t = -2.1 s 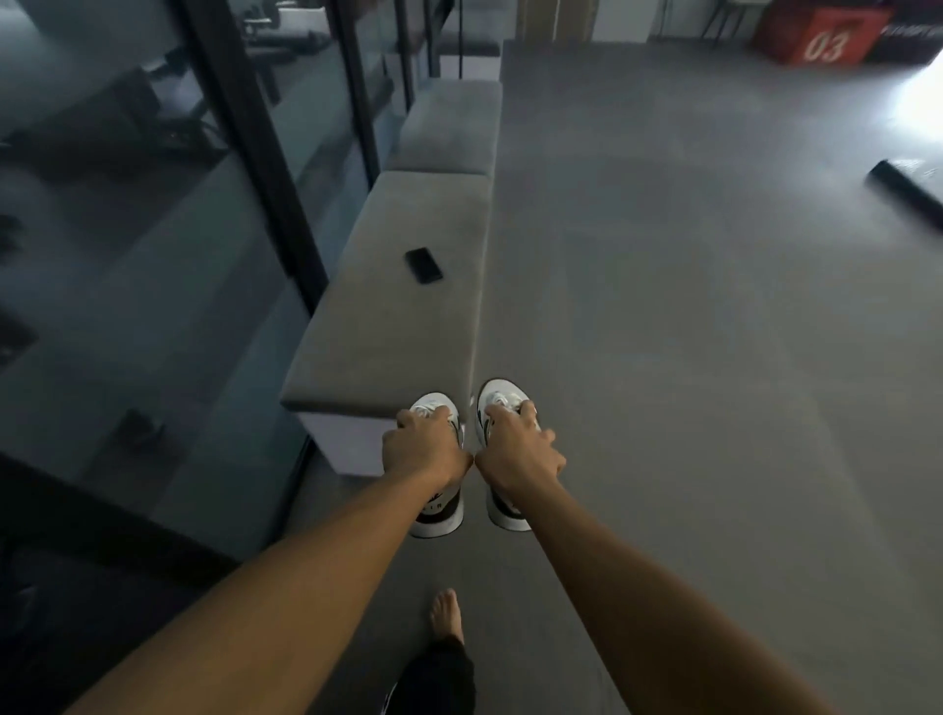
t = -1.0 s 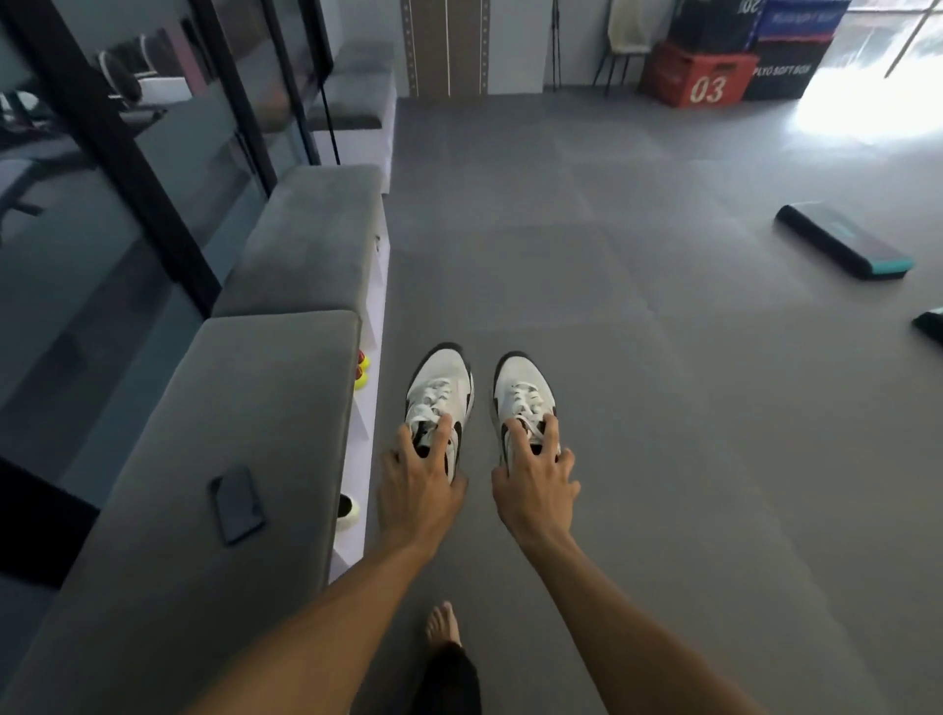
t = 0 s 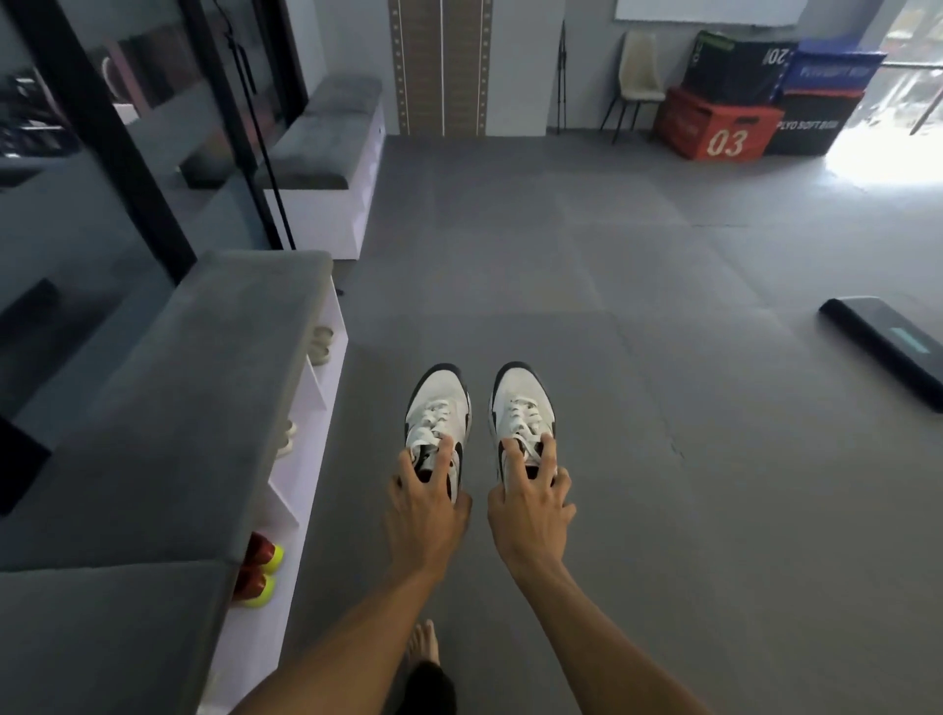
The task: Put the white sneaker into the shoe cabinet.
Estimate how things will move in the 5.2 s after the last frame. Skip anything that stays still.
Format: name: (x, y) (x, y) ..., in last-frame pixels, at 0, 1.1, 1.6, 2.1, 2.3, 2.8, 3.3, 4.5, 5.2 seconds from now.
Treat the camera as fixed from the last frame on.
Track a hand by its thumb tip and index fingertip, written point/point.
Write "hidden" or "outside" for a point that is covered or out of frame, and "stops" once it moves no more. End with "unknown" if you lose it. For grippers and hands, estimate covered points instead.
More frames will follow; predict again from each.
white sneaker with black trim: (436, 442) (421, 187) (434, 123) (439, 105) (437, 97) (432, 84) (404, 99) (371, 210) (342, 233)
white sneaker with black trim: (525, 441) (483, 179) (480, 127) (479, 101) (475, 92) (464, 80) (423, 91) (374, 201) (346, 227)
left hand: (467, 500)/(441, 446) (429, 211)/(423, 190) (442, 147)/(437, 131) (447, 121)/(440, 110) (445, 113)/(439, 102) (440, 95)/(432, 85) (411, 102)/(398, 97) (375, 209)/(364, 209) (344, 226)/(335, 228)
right hand: (506, 490)/(511, 442) (477, 202)/(476, 185) (475, 149)/(476, 134) (475, 117)/(475, 106) (471, 106)/(472, 95) (462, 93)/(460, 84) (425, 98)/(417, 93) (375, 205)/(366, 204) (348, 226)/(339, 224)

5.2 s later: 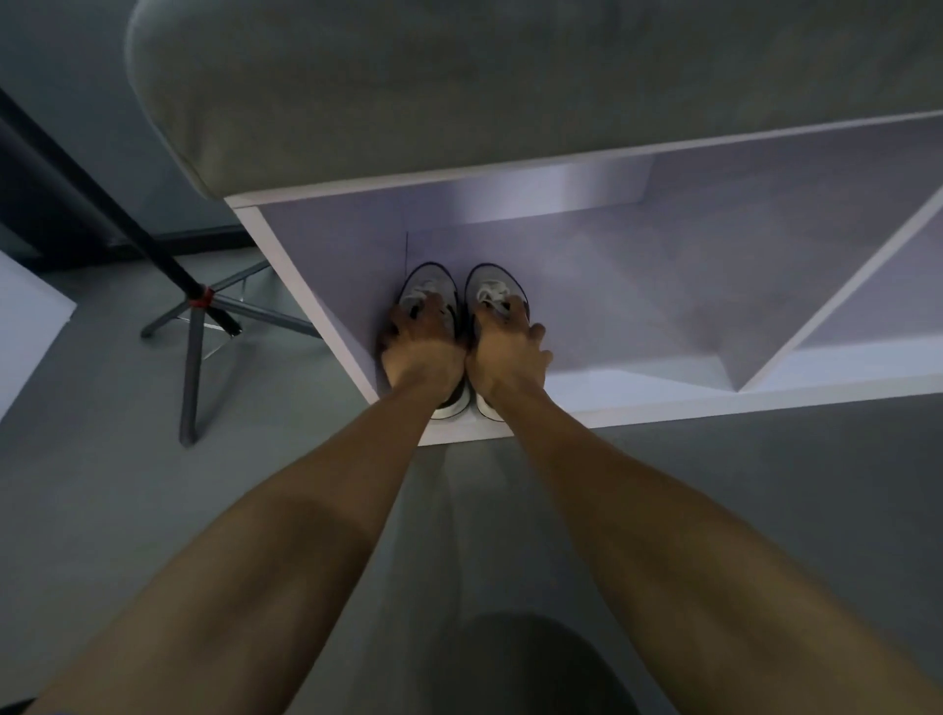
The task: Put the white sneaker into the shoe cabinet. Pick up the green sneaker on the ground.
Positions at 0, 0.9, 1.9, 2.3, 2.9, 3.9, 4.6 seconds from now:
white sneaker with black trim: (433, 339) (432, 330) (378, 327) (378, 327) hidden hidden hidden
white sneaker with black trim: (497, 339) (492, 326) (447, 310) (447, 310) hidden hidden hidden
left hand: (466, 330)/(431, 300) (453, 316)/(438, 293) (174, 438)/(156, 365) unknown
right hand: (479, 347)/(477, 307) (477, 328)/(471, 298) (238, 431)/(309, 405) unknown

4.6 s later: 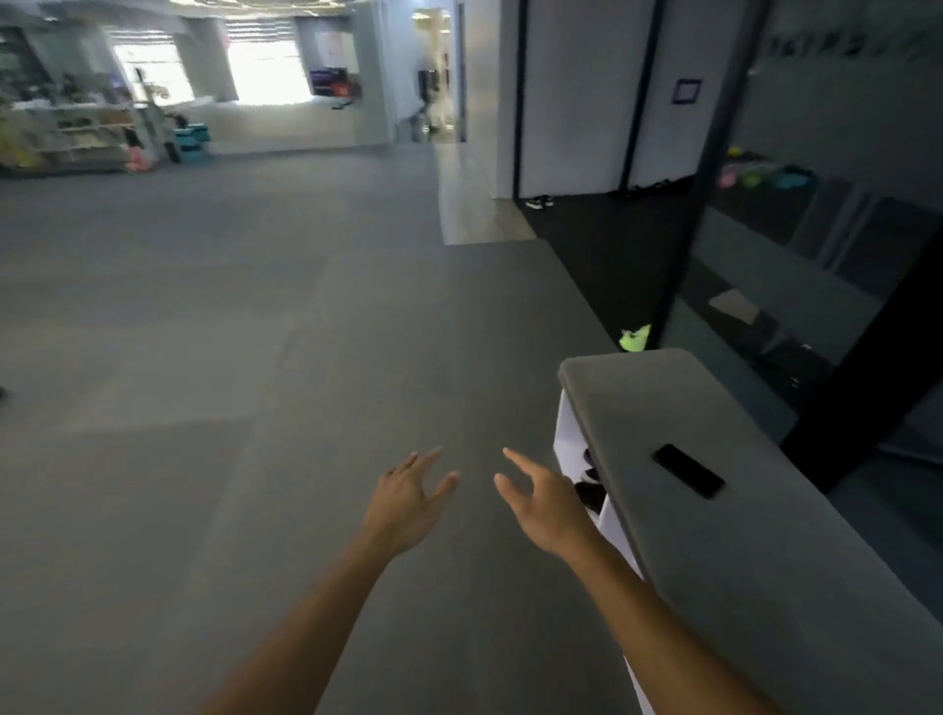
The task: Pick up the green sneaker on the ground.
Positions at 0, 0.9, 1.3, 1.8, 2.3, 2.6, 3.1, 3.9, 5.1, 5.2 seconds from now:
left hand: (457, 470)/(439, 446) (477, 240)/(469, 240) (552, 210)/(552, 209) (586, 175)/(587, 178) (633, 174)/(637, 180) (645, 181)/(647, 187) (673, 209)/(679, 212) (645, 329)/(643, 326) (638, 333)/(647, 328) (638, 334)/(648, 328)
right hand: (497, 475)/(504, 448) (502, 238)/(507, 240) (562, 210)/(570, 214) (592, 176)/(601, 179) (634, 180)/(642, 186) (647, 184)/(655, 191) (675, 211)/(685, 215) (632, 333)/(645, 336) stops

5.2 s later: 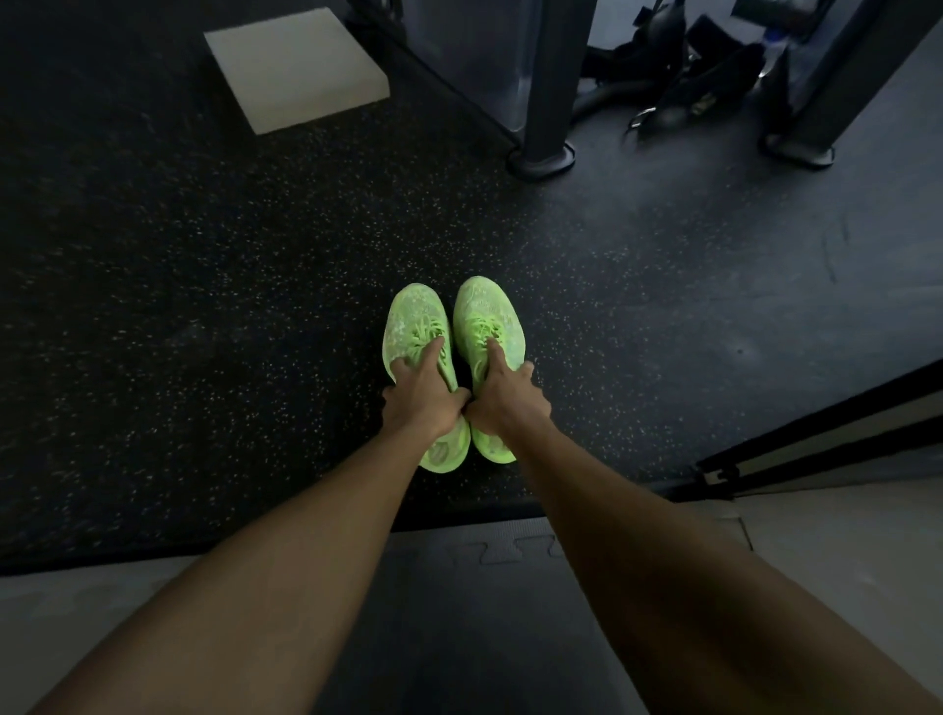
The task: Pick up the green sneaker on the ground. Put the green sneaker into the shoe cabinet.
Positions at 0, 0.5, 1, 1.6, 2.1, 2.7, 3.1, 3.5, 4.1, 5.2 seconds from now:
neon green sneaker: (424, 376) (419, 377) (375, 281) outside hidden hidden hidden hidden hidden hidden
neon green sneaker: (491, 369) (491, 369) (502, 294) outside hidden hidden hidden hidden hidden hidden
left hand: (468, 390)/(437, 336) (454, 411)/(450, 370) (411, 358)/(403, 305) outside unknown
right hand: (470, 402)/(495, 337) (474, 400)/(466, 348) (485, 366)/(482, 302) outside unknown

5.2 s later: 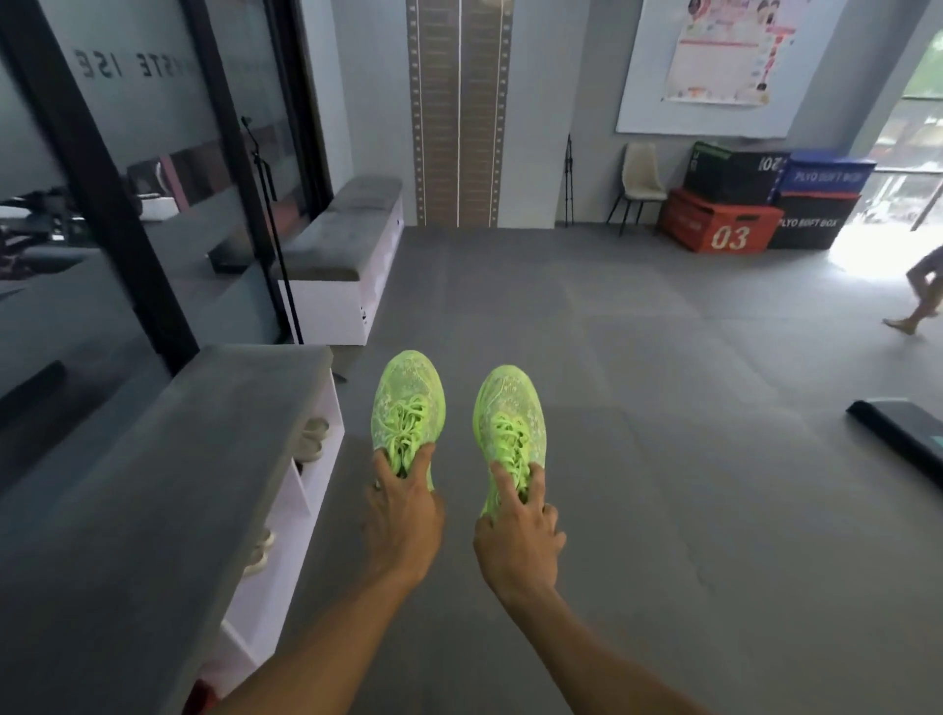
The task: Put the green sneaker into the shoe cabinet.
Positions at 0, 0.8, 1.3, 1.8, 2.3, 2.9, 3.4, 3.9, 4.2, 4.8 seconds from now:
neon green sneaker: (407, 438) (428, 247) (430, 218) (439, 191) (429, 163) (421, 157) (421, 197) (410, 230) (398, 244) (376, 294)
neon green sneaker: (510, 451) (481, 253) (472, 214) (476, 188) (459, 160) (446, 150) (431, 188) (415, 218) (401, 233) (379, 287)
left hand: (432, 491)/(427, 442) (438, 271)/(436, 250) (440, 234)/(439, 219) (446, 204)/(445, 192) (437, 173)/(434, 163) (430, 166)/(425, 159) (425, 194)/(416, 195) (413, 222)/(404, 233) (402, 235)/(392, 247) (381, 290)/(371, 292)
right hand: (493, 513)/(500, 457) (468, 278)/(474, 256) (463, 232)/(468, 216) (469, 204)/(473, 191) (453, 173)/(456, 161) (444, 164)/(443, 154) (432, 188)/(422, 188) (416, 216)/(406, 222) (402, 233)/(393, 236) (381, 289)/(374, 290)

